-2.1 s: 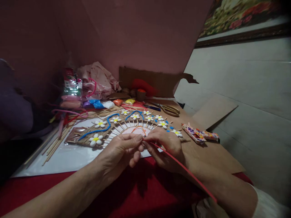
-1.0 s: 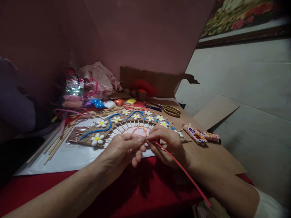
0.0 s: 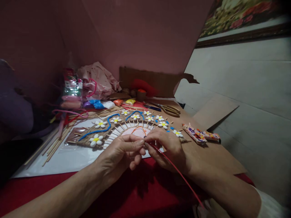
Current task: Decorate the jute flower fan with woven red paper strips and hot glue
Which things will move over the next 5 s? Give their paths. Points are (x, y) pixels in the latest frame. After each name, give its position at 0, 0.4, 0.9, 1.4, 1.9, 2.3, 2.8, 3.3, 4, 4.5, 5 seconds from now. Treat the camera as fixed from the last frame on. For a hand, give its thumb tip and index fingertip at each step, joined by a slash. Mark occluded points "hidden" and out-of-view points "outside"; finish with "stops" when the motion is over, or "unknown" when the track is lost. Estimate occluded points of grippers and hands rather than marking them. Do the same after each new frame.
red paper strip: (176, 169) (176, 168) (156, 144) (156, 141) (178, 159) (173, 165) (174, 165) (178, 158) (171, 167) (174, 144) (175, 162)
right hand: (148, 145)/(144, 143) (148, 148)/(145, 147) (150, 144)/(147, 144) (150, 142)/(148, 142) (149, 143)/(146, 142) (148, 143)/(144, 143) (147, 143)/(147, 143) (149, 144)/(148, 143) (148, 144)/(143, 141) (148, 139)/(148, 141) (148, 144)/(145, 144)

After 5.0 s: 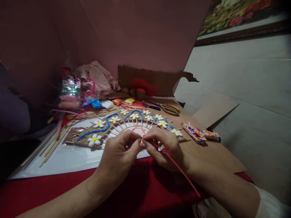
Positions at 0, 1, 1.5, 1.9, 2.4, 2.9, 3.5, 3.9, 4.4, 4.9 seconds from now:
red paper strip: (174, 162) (168, 166) (174, 158) (168, 144) (175, 163) (166, 172) (165, 162) (167, 167) stops
left hand: (143, 142)/(145, 144) (144, 137)/(148, 139) (144, 136)/(145, 141) (144, 137)/(145, 143) (144, 138)/(144, 143) (143, 136)/(144, 141) (142, 132)/(147, 137) (145, 136)/(145, 141) (145, 136)/(145, 140) (143, 135)/(145, 145)
right hand: (146, 143)/(143, 144) (145, 141)/(141, 137) (147, 139)/(142, 138) (147, 140)/(144, 140) (145, 144)/(143, 142) (145, 145)/(142, 143) (147, 140)/(145, 139) (146, 143)/(143, 143) (146, 144)/(143, 141) (146, 144)/(144, 144)

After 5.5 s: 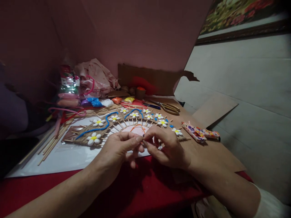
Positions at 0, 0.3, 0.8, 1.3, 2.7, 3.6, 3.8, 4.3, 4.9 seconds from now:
red paper strip: (146, 143) (145, 142) (174, 141) (174, 128) (171, 141) (179, 156) (174, 161) (172, 163) (172, 169)
left hand: (144, 136)/(142, 146) (144, 135)/(143, 144) (151, 153)/(147, 161) (151, 145)/(149, 153) (148, 141)/(147, 150) (144, 139)/(145, 146) (144, 138)/(144, 145) (144, 135)/(147, 146) (145, 136)/(146, 149)
right hand: (146, 143)/(145, 143) (146, 143)/(144, 142) (153, 155)/(153, 153) (150, 144)/(152, 145) (148, 144)/(148, 145) (149, 144)/(146, 145) (147, 145)/(144, 147) (148, 144)/(145, 142) (148, 145)/(144, 143)

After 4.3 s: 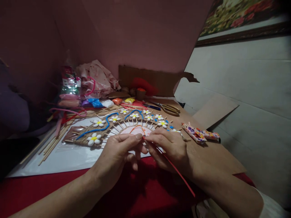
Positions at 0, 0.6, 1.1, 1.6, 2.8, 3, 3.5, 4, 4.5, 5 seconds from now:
red paper strip: (172, 164) (171, 170) (156, 148) (152, 144) (171, 161) (175, 150) (173, 141) (170, 142) (173, 149) (175, 147)
left hand: (144, 135)/(147, 147) (145, 137)/(146, 149) (147, 140)/(145, 151) (146, 140)/(145, 150) (145, 137)/(145, 147) (146, 140)/(145, 149) (149, 148)/(149, 156) (145, 140)/(145, 148) (147, 143)/(146, 148) (147, 141)/(145, 147)
right hand: (148, 145)/(145, 143) (148, 145)/(144, 144) (149, 147)/(147, 148) (151, 146)/(147, 146) (147, 144)/(144, 145) (147, 144)/(147, 146) (149, 149)/(151, 151) (148, 145)/(149, 147) stops

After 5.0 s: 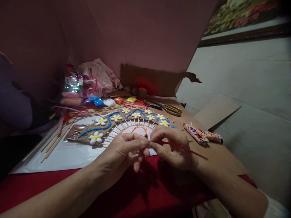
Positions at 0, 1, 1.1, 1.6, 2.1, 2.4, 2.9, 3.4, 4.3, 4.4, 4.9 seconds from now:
red paper strip: (178, 147) (178, 157) (179, 157) (152, 142) (174, 152) (168, 143) (170, 148) (149, 120) (146, 124) (146, 124) (149, 129)
left hand: (150, 141)/(148, 147) (150, 143)/(149, 145) (149, 141)/(149, 146) (147, 138)/(147, 142) (148, 137)/(147, 145) (149, 137)/(147, 145) (147, 134)/(146, 139) (141, 117)/(142, 116) (144, 122)/(143, 121) (144, 123)/(143, 122) (146, 123)/(145, 124)
right hand: (152, 145)/(153, 147) (151, 145)/(147, 144) (151, 145)/(147, 145) (150, 144)/(147, 143) (150, 143)/(148, 144) (149, 142)/(148, 141) (149, 139)/(145, 137) (144, 118)/(141, 119) (145, 125)/(140, 123) (146, 125)/(140, 123) (147, 128)/(142, 124)

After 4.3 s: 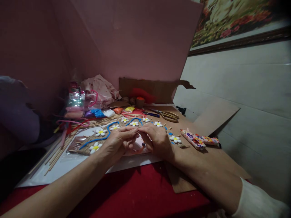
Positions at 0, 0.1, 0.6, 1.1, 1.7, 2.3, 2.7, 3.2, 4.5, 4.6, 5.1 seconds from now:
red paper strip: (142, 133) (142, 133) (144, 138) (157, 147) (149, 138) (158, 144) (158, 145) (158, 147) (148, 136) (148, 136) (160, 149)
left hand: (140, 131)/(139, 131) (140, 132)/(139, 131) (142, 132)/(141, 133) (142, 136)/(142, 134) (142, 133)/(141, 134) (142, 131)/(141, 133) (142, 131)/(141, 134) (142, 132)/(140, 135) (141, 135)/(143, 133) (140, 135)/(143, 134) (139, 136)/(145, 135)
right hand: (142, 134)/(137, 132) (142, 134)/(137, 133) (143, 136)/(138, 133) (144, 137)/(139, 135) (146, 135)/(140, 134) (145, 137)/(143, 136) (145, 137)/(139, 133) (146, 137)/(142, 136) stops

